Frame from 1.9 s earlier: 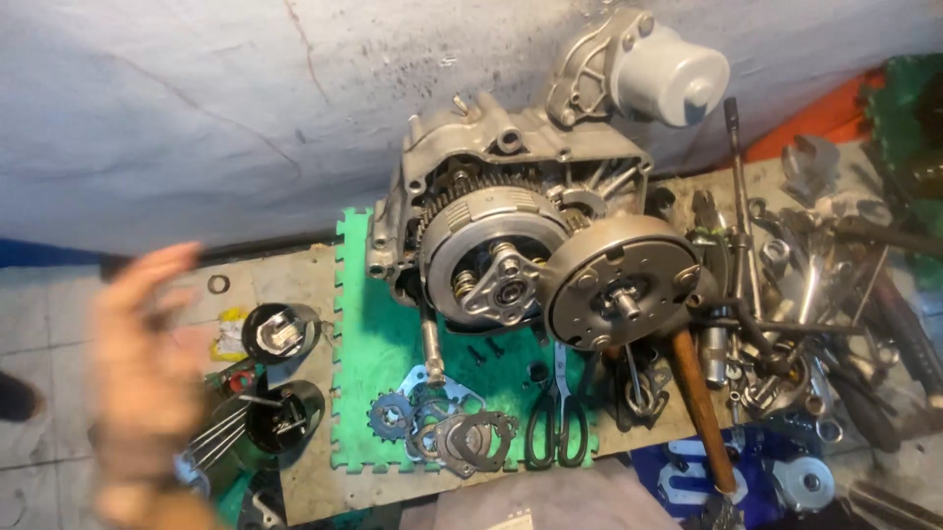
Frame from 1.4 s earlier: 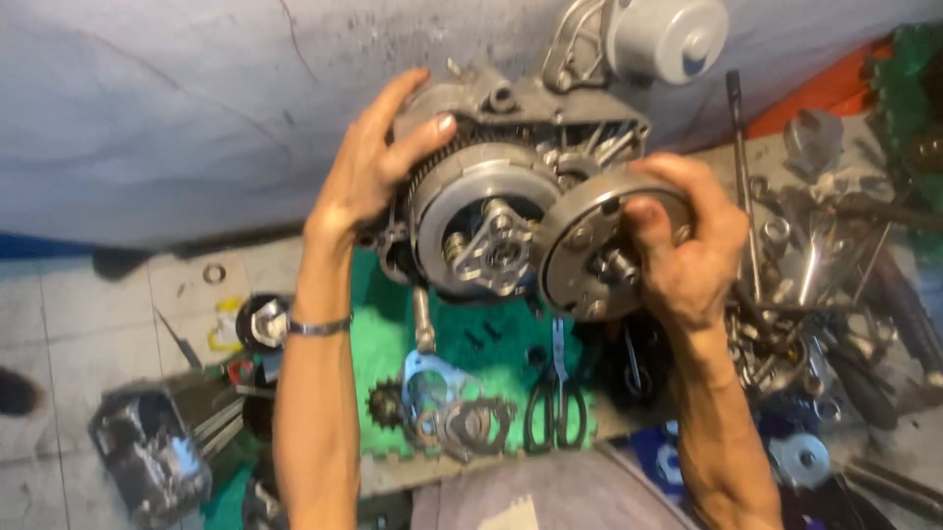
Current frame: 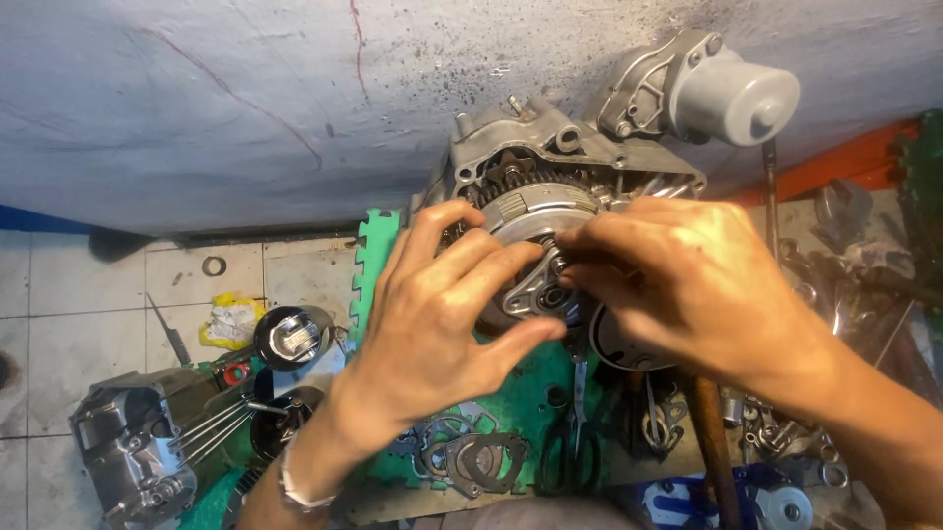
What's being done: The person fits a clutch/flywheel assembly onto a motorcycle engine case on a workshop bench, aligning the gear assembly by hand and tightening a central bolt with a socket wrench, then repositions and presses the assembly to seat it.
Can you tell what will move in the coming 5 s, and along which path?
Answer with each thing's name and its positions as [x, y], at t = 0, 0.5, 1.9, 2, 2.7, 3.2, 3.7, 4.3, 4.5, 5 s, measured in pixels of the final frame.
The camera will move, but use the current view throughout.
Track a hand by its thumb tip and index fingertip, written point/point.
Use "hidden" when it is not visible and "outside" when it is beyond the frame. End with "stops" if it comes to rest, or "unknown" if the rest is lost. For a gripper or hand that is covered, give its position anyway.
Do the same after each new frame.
motorcycle engine with clutch assembly: [553, 213] [568, 188] [592, 313] [592, 313] [563, 303] [552, 287] [580, 293] [580, 293] [580, 293] [593, 290]
triangular clutch lifter plate: [548, 289] [559, 295] [568, 331] [568, 331] [549, 323] [544, 299] [564, 314] [564, 314] [564, 314] [572, 322]
short steel bolt: [522, 384] [522, 384] [522, 384] [522, 384] [522, 384] [522, 384] [522, 384] [529, 387] [581, 430] [609, 429]
left hand: [537, 316]/[531, 250] [546, 313]/[565, 248] [522, 483]/[522, 479] [532, 466]/[527, 461] [504, 324]/[539, 296] [499, 288]/[532, 273] [467, 337]/[471, 305] [516, 416]/[498, 405] [536, 414]/[482, 350] [579, 351]/[529, 286]
right hand: [575, 277]/[570, 234] [572, 277]/[593, 247] [539, 429]/[539, 410] [534, 433]/[533, 413] [578, 348]/[594, 275] [584, 340]/[590, 270] [581, 362]/[603, 308] [543, 417]/[534, 384] [584, 445]/[583, 423] [612, 430]/[624, 418]

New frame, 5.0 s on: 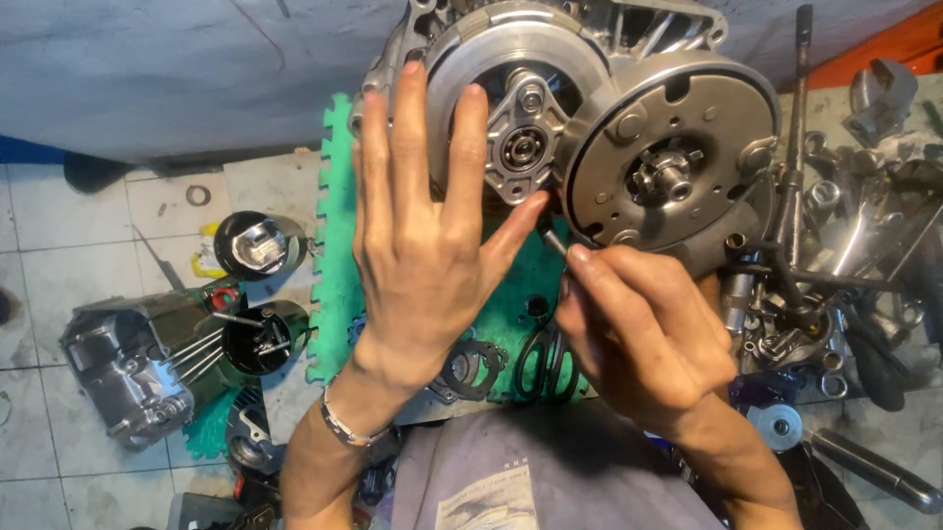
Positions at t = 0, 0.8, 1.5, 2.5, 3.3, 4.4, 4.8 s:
motorcycle engine with clutch assembly: [548, 103] [550, 98] [536, 74] [542, 83] [541, 83] [577, 78] [568, 88]
triangular clutch lifter plate: [523, 144] [528, 138] [513, 127] [511, 136] [513, 136] [525, 129] [525, 122]
short steel bolt: [556, 243] [516, 180] [508, 183] [504, 196] [500, 193] hidden hidden
left hand: [538, 195]/[465, 90] [502, 186]/[476, 80] [488, 173]/[483, 108] [483, 187]/[486, 128] [483, 185]/[484, 126] [527, 145]/[498, 136] [520, 132]/[490, 135]
right hand: [573, 277]/[582, 249] [536, 247]/[526, 173] [517, 200]/[525, 167] [531, 194]/[524, 173] [497, 199]/[519, 177] [533, 222]/[534, 182] [533, 190]/[532, 168]

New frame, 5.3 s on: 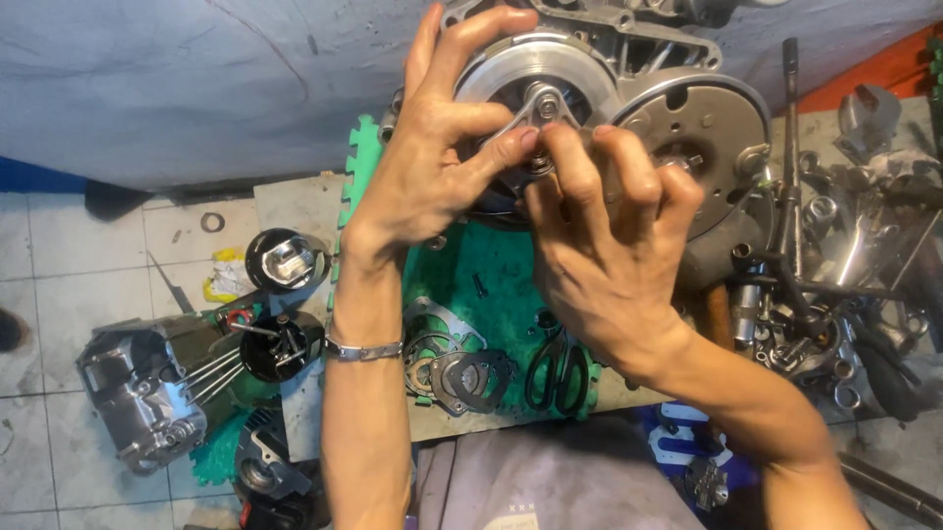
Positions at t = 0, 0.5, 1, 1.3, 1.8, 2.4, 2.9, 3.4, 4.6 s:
motorcycle engine with clutch assembly: [567, 96] [561, 95] [566, 115] [566, 109] [560, 101] [557, 100] [569, 106] stops
triangular clutch lifter plate: [542, 132] [540, 129] [545, 142] [546, 136] [538, 133] [531, 140] [541, 151] [542, 146] [557, 149]
short steel bolt: hidden hidden hidden [526, 172] [524, 172] [529, 189] [529, 189] [524, 187] [543, 198]
left hand: [542, 147]/[522, 151] [535, 142]/[525, 155] [544, 147]/[526, 146] [545, 145]/[522, 146] [535, 137]/[521, 145] [503, 175]/[451, 24] [514, 181]/[482, 32] [513, 177]/[474, 38] [565, 308]/[519, 203]
right hand: [543, 197]/[548, 180] [558, 202]/[542, 171] [558, 209]/[564, 194] [565, 214]/[574, 178] [565, 221]/[560, 185] [566, 218]/[619, 122] [536, 210]/[576, 115] [552, 201]/[549, 183] [615, 251]/[602, 209]

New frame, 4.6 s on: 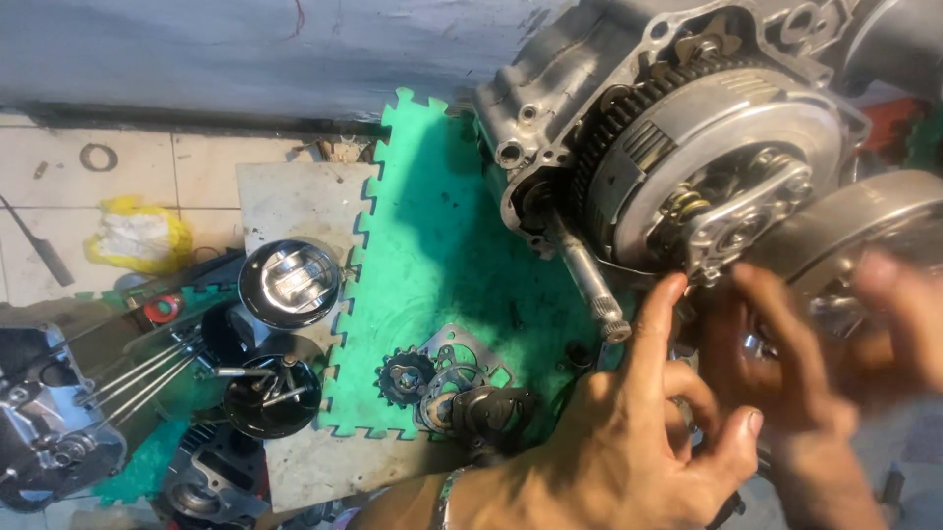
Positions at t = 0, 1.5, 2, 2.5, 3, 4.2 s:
motorcycle engine with clutch assembly: [700, 147] [700, 147] [701, 149] [700, 155] [701, 177] [722, 132]
triangular clutch lifter plate: [741, 224] [741, 224] [725, 221] [727, 223] [743, 242] [785, 222]
left hand: [742, 436]/[657, 273] [683, 333]/[623, 307] [705, 262]/[626, 125] [702, 254]/[631, 125] [705, 277]/[664, 150] [735, 320]/[740, 124]
right hand: [741, 339]/[761, 304] [743, 317]/[868, 218] [718, 284]/[836, 181] [719, 307]/[713, 270] [709, 311]/[723, 293] [806, 272]/[874, 31]

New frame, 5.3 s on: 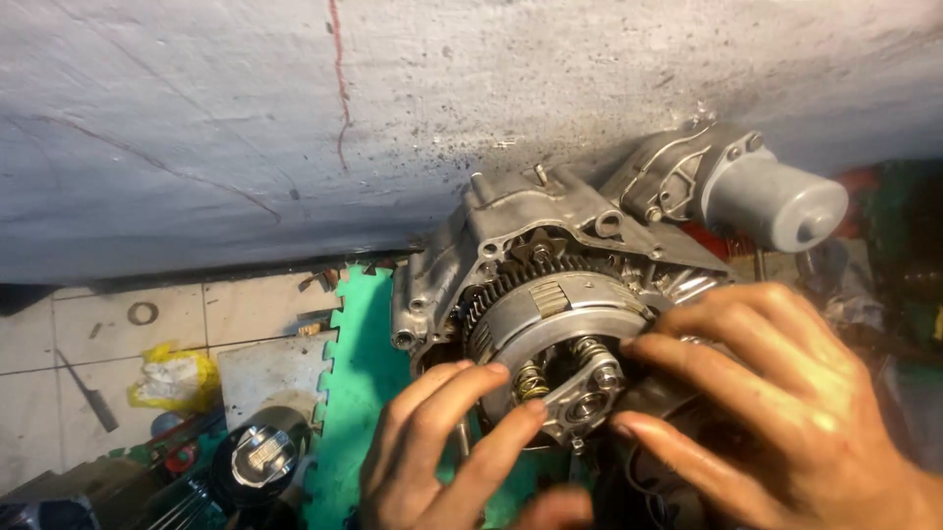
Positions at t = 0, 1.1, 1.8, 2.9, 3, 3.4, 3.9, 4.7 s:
motorcycle engine with clutch assembly: [567, 294] [636, 291] [604, 304] [589, 336] [587, 336] [589, 338] [593, 343] [593, 356]
triangular clutch lifter plate: [585, 400] [606, 389] [599, 391] [574, 416] [573, 417] [573, 407] [577, 407] [574, 418]
left hand: [589, 502]/[517, 403] [588, 410]/[577, 340] [573, 400]/[589, 342] [558, 404]/[582, 341] [561, 403]/[585, 342] [564, 399]/[544, 302] [562, 406]/[546, 302] [568, 420]/[554, 312]
right hand: [624, 428]/[638, 341] [678, 434]/[665, 365] [704, 415]/[705, 334] [649, 408]/[611, 338] [677, 404]/[602, 333] [633, 380]/[615, 327] [668, 372]/[638, 319] [655, 387]/[599, 347]

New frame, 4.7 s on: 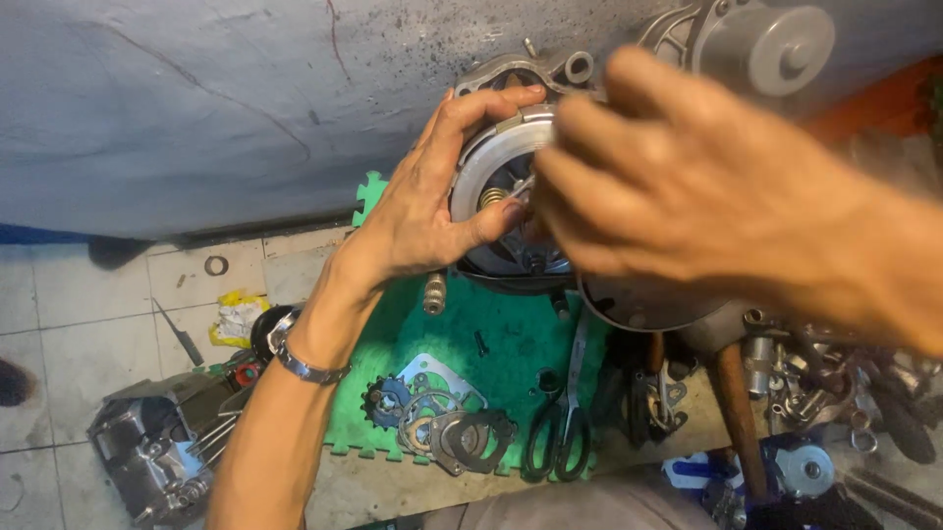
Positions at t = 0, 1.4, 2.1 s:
motorcycle engine with clutch assembly: [548, 162] [564, 173] [537, 172]
triangular clutch lifter plate: [530, 216] [547, 206] [530, 223]
right hand: [627, 214]/[567, 175] [571, 301]/[563, 266] [558, 313]/[558, 259]

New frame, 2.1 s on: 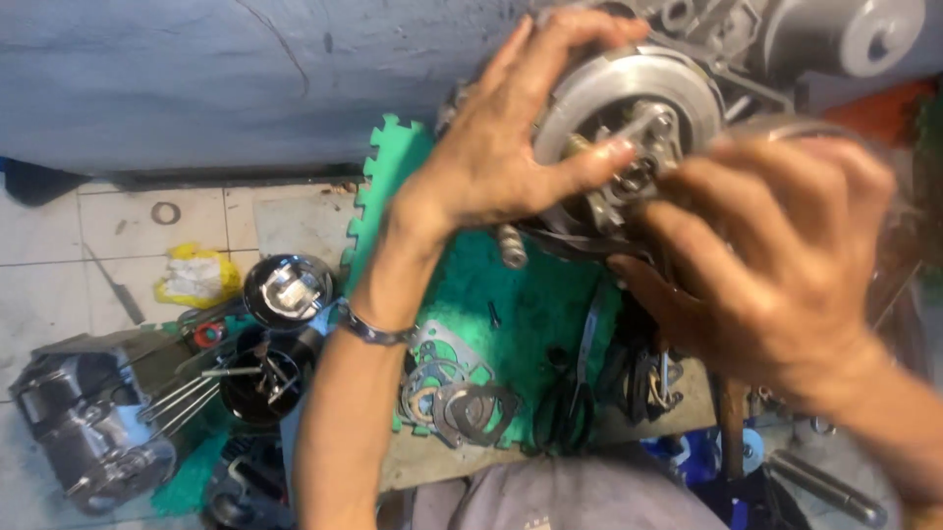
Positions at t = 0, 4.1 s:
motorcycle engine with clutch assembly: [656, 110] [686, 315]
right hand: [634, 268]/[652, 209] [932, 468]/[888, 465]

